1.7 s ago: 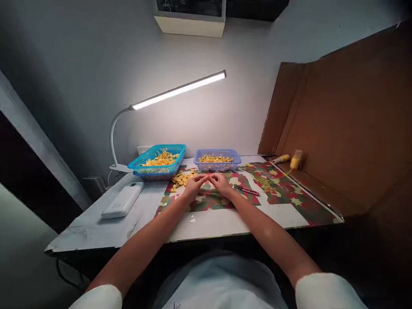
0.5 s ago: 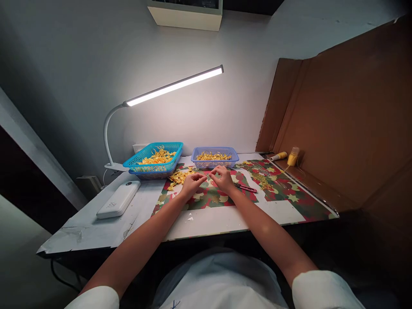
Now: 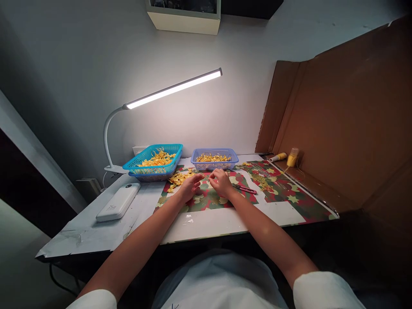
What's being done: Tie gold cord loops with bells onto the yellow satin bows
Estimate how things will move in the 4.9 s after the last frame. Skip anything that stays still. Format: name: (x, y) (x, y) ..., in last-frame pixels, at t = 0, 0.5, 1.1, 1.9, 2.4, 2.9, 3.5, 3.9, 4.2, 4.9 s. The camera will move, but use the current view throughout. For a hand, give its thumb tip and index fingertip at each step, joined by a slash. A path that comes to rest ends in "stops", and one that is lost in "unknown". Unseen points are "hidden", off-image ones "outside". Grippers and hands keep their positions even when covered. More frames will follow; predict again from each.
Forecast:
left hand: (202, 174)/(202, 177) (204, 176)/(200, 182) (206, 178)/(206, 180) (207, 179)/(205, 184) (204, 181)/(202, 185) (206, 182)/(203, 186) (204, 179)/(201, 184) (204, 180)/(201, 184) (204, 180)/(201, 184) (202, 178)/(197, 182)

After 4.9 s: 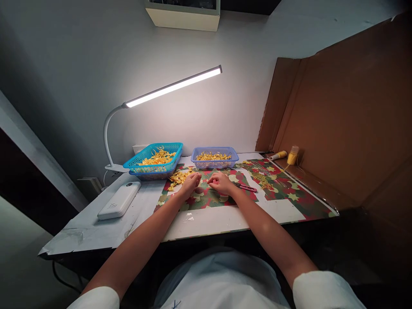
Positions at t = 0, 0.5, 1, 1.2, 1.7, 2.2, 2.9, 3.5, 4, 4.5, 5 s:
left hand: (202, 176)/(197, 180) (204, 177)/(202, 183) (200, 176)/(197, 181) (201, 176)/(197, 181) (211, 179)/(209, 186) (206, 176)/(204, 178) (205, 178)/(201, 184) (204, 177)/(198, 183) (203, 177)/(197, 183) (202, 177)/(196, 183) (201, 176)/(199, 179)
right hand: (210, 184)/(208, 185) (205, 180)/(203, 184) (210, 180)/(207, 185) (209, 180)/(207, 185) (210, 175)/(207, 179) (209, 175)/(207, 179) (209, 181)/(208, 187) stops

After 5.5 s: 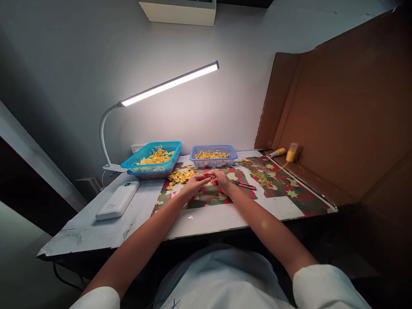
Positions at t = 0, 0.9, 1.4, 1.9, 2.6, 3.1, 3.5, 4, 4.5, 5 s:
left hand: (212, 179)/(213, 179) (208, 178)/(211, 176) (208, 179)/(211, 177) (203, 176)/(207, 179) (204, 172)/(204, 175) (203, 171)/(202, 175) (208, 179)/(211, 174) (207, 175)/(205, 180) (204, 173)/(202, 178) (205, 172)/(203, 177)

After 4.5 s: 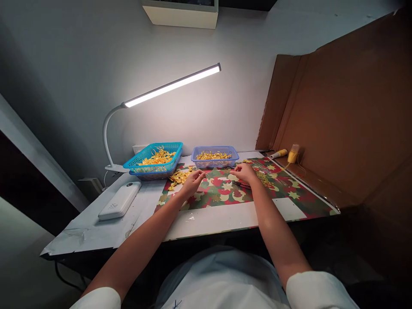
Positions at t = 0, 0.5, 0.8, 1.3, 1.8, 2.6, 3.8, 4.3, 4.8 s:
red thread snips: (245, 185) (245, 186) (236, 177) (214, 180) (213, 180) (212, 181) (218, 177) (221, 175) (224, 172)
gold cord loop with small bell: (205, 173) (206, 173) (205, 174) (205, 174) (205, 174) (205, 175) (205, 175) (203, 154) hidden
left hand: (205, 174)/(203, 179) (206, 173)/(204, 178) (206, 173)/(204, 178) (206, 173)/(204, 178) (206, 173)/(203, 178) (208, 176)/(204, 180) (208, 175)/(203, 179) (205, 151)/(202, 157) (234, 189)/(226, 195)
right hand: (231, 172)/(235, 174) (238, 189)/(241, 186) (233, 180)/(239, 181) (212, 170)/(211, 182) (209, 171)/(212, 183) (209, 172)/(212, 183) (215, 170)/(216, 178) (217, 171)/(216, 178) (219, 165)/(224, 171)

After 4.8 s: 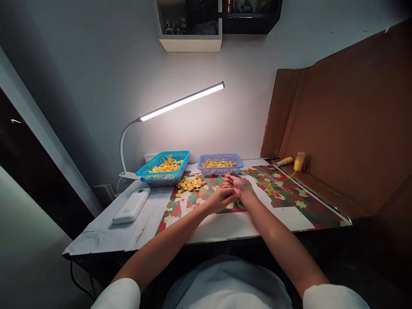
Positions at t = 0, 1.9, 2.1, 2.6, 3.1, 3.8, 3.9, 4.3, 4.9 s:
red thread snips: (229, 179) (233, 177) (234, 179) (228, 182) (240, 190) stops
yellow satin bow: hidden hidden (179, 187) (210, 175) (212, 184) (213, 180) (210, 178) (212, 184) (213, 183)
left hand: (239, 196)/(231, 202) (187, 209)/(184, 211) (190, 188)/(186, 190) (211, 182)/(209, 179) (212, 181)/(213, 181) (212, 183)/(211, 175) (212, 182)/(209, 175) (214, 182)/(213, 181) (216, 186)/(214, 179)
right hand: (224, 172)/(229, 178) (234, 169)/(234, 171) (234, 168)/(234, 171) (226, 172)/(229, 175) (220, 178)/(221, 181) (219, 179)/(219, 181) (220, 177)/(220, 179) (221, 176)/(221, 178) (218, 181)/(218, 184)

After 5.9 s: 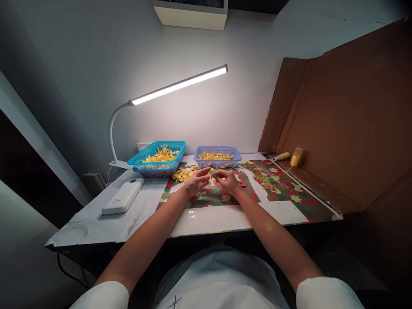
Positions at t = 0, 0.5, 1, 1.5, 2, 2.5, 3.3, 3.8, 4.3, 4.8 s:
yellow satin bow: (210, 174) (210, 174) (212, 175) (212, 173) (212, 180) (211, 184) stops
thin gold cord: hidden hidden hidden hidden (216, 173) (230, 162) (235, 161) (221, 169) (213, 171) (212, 171)
left hand: (210, 177)/(210, 169) (210, 178)/(209, 169) (211, 180)/(211, 171) (211, 178)/(212, 170) (215, 184)/(216, 176) (216, 188)/(217, 179) (205, 177)/(208, 175) (203, 179)/(206, 176) (210, 169)/(211, 171) (210, 170)/(213, 172)
right hand: (215, 177)/(212, 179) (215, 177)/(213, 180) (215, 178)/(214, 182) (215, 174)/(214, 173) (213, 176)/(210, 179) (235, 157)/(233, 158) (236, 156)/(237, 157) (224, 165)/(224, 164) (217, 172)/(215, 175) (214, 174)/(214, 174)

